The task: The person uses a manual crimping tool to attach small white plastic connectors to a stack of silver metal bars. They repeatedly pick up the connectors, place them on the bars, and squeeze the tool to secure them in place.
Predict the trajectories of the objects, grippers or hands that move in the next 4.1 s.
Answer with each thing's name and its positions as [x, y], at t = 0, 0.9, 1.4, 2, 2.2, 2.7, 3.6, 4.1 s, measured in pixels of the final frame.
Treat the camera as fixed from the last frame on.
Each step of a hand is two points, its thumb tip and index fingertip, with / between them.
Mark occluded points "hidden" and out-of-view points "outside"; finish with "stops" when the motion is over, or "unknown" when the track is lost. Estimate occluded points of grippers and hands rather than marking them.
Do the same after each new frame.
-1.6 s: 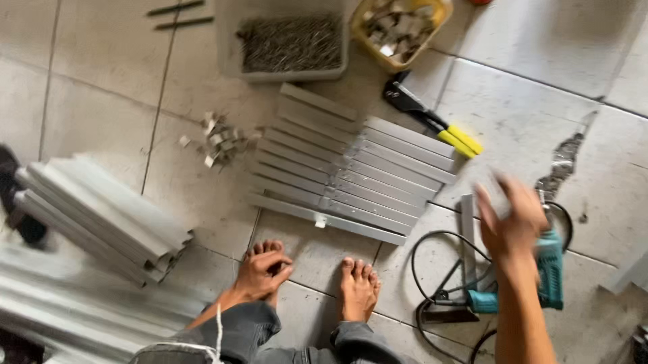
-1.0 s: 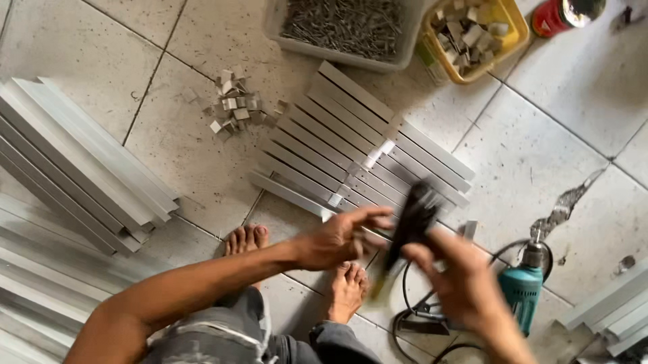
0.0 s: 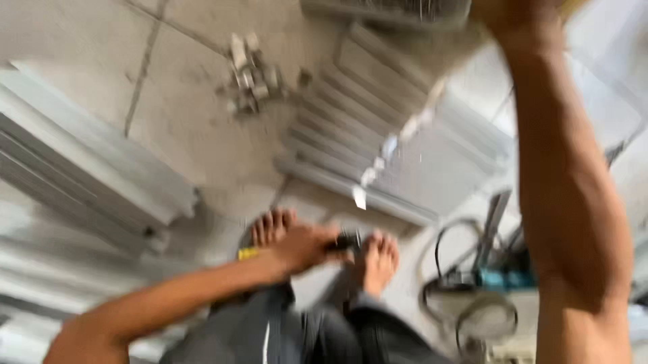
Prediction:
black hand riveter with yellow grips: [309, 247] [322, 258] [404, 270] [396, 245] [395, 243] [393, 240] [385, 234] [388, 239]
left hand: [349, 255]/[331, 237] [358, 266]/[336, 248] [437, 295]/[425, 236] [354, 195]/[358, 193] [356, 193]/[355, 196] [353, 187]/[352, 195] [364, 233]/[363, 216] [378, 199]/[392, 222]

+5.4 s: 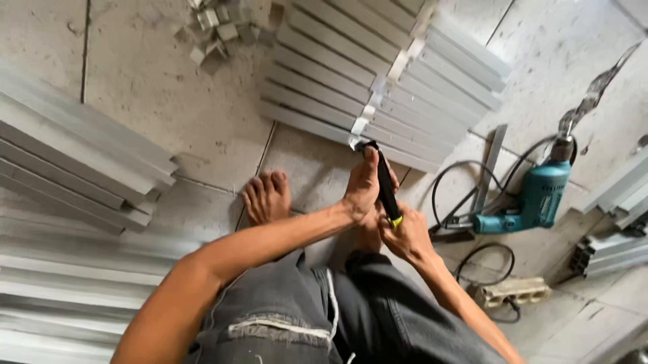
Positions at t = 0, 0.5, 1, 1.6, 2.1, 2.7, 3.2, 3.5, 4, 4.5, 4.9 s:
black hand riveter with yellow grips: [386, 187] [387, 185] [387, 182] [348, 153] [296, 185] [314, 191] [415, 200] [419, 196] [409, 186] [398, 183] [393, 172]
left hand: [369, 143]/[387, 168] [369, 141]/[391, 157] [378, 151]/[418, 143] [349, 168]/[343, 149] [330, 196]/[326, 180] [344, 204]/[338, 189] [429, 194]/[414, 182] [362, 134]/[361, 119] [365, 140]/[367, 138] [359, 130]/[363, 128] [360, 132]/[360, 127]
right hand: [381, 216]/[392, 213] [373, 220]/[386, 218] [374, 213]/[381, 219] outside unknown

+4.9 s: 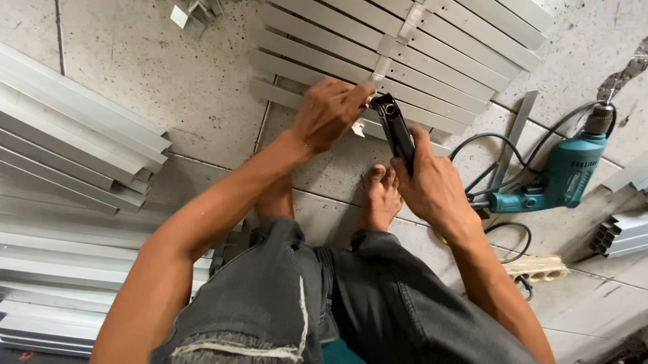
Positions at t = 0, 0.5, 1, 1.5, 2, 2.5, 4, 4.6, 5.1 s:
black hand riveter with yellow grips: [403, 150] [403, 163] [408, 160] [403, 156] [406, 152] [407, 153] [337, 155] [315, 159] [324, 176]
left hand: [367, 104]/[367, 99] [390, 112]/[406, 140] [394, 118]/[404, 147] [391, 108]/[404, 142] [388, 104]/[406, 139] [393, 102]/[416, 116] [339, 173]/[324, 165] [342, 175]/[332, 148] [349, 184]/[345, 175]
right hand: [393, 163]/[407, 135] [386, 191]/[412, 140] [404, 216]/[418, 199] [402, 197]/[410, 191] [395, 190]/[404, 190] [388, 192]/[401, 192] unknown

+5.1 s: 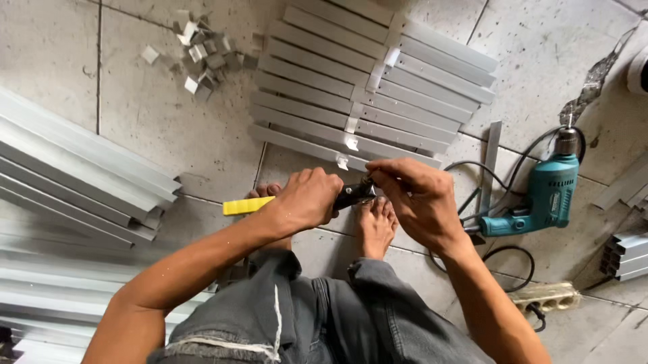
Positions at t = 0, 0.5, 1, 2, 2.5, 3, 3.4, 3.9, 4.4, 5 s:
black hand riveter with yellow grips: [309, 200] [369, 195] [409, 187] [396, 175] [391, 166] [392, 176] [393, 171] [383, 172] stops
left hand: [331, 205]/[328, 199] [396, 207]/[368, 195] [347, 127]/[341, 116] [350, 130]/[349, 134] [345, 127]/[350, 121] [343, 128]/[353, 118] [343, 129]/[355, 117] [379, 141]/[389, 172] [365, 127]/[391, 163] [365, 131]/[388, 156]
right hand: [378, 172]/[367, 165] [362, 239]/[358, 214] [392, 196]/[407, 182] [379, 185]/[394, 171] [385, 183]/[393, 165] [374, 185]/[390, 173] [377, 182]/[392, 168] [370, 181]/[388, 130] [379, 210]/[383, 212] [380, 210]/[384, 210]

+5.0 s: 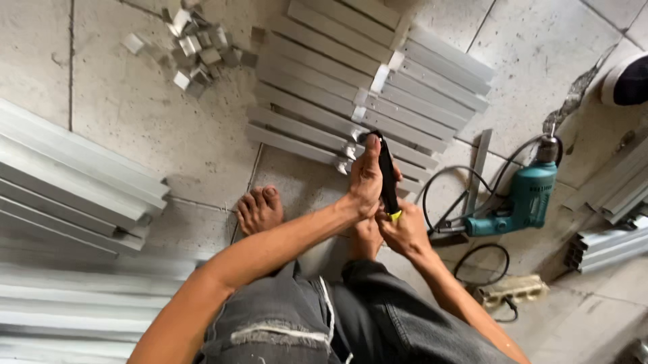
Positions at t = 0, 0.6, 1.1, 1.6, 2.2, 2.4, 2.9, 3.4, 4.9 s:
black hand riveter with yellow grips: [388, 180] [393, 175] [395, 180] [415, 174] [362, 131] [352, 171] [352, 190] [326, 199] [442, 198]
left hand: [372, 139]/[391, 164] [375, 132]/[395, 157] [371, 134]/[396, 159] [372, 131]/[402, 131] [374, 161]/[377, 138] [361, 194]/[354, 179] [357, 203]/[345, 188] [352, 213]/[351, 193] [361, 125]/[372, 119]
right hand: [379, 215]/[382, 215] [385, 211]/[392, 211] [387, 224]/[398, 219] [395, 206]/[406, 221] outside outside outside [439, 194]/[445, 190] [432, 200]/[443, 186]

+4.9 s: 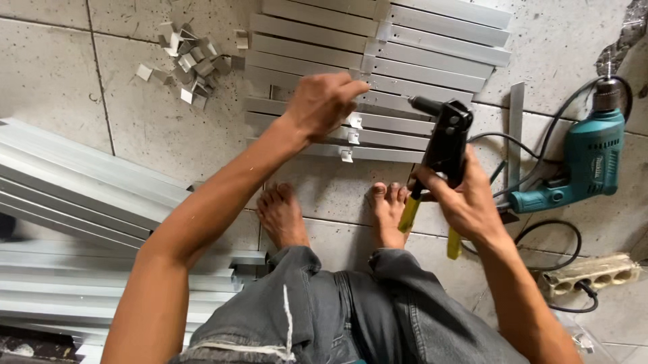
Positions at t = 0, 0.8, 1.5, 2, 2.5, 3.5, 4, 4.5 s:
black hand riveter with yellow grips: [441, 167] [425, 158] [396, 143] [397, 135] [381, 143] [389, 140] [394, 140] [397, 143]
silver aluminium bar: [350, 96] [344, 99] [342, 95] [343, 93] [331, 96] stops
small silver-white angle connector: [358, 96] [355, 106] [356, 98] [356, 96] [342, 99] stops
left hand: [352, 105]/[361, 96] [356, 102]/[360, 106] [346, 88]/[359, 81] [353, 92]/[359, 68] [370, 139]/[369, 131] [358, 93]/[389, 115] [363, 97]/[388, 121] [361, 97]/[391, 121]
right hand: [429, 170]/[442, 154] [412, 161]/[429, 154] [381, 147]/[396, 134] [382, 139]/[398, 131] [368, 148]/[384, 91] [386, 195]/[406, 188] [403, 186]/[412, 183] [398, 203]/[414, 195]

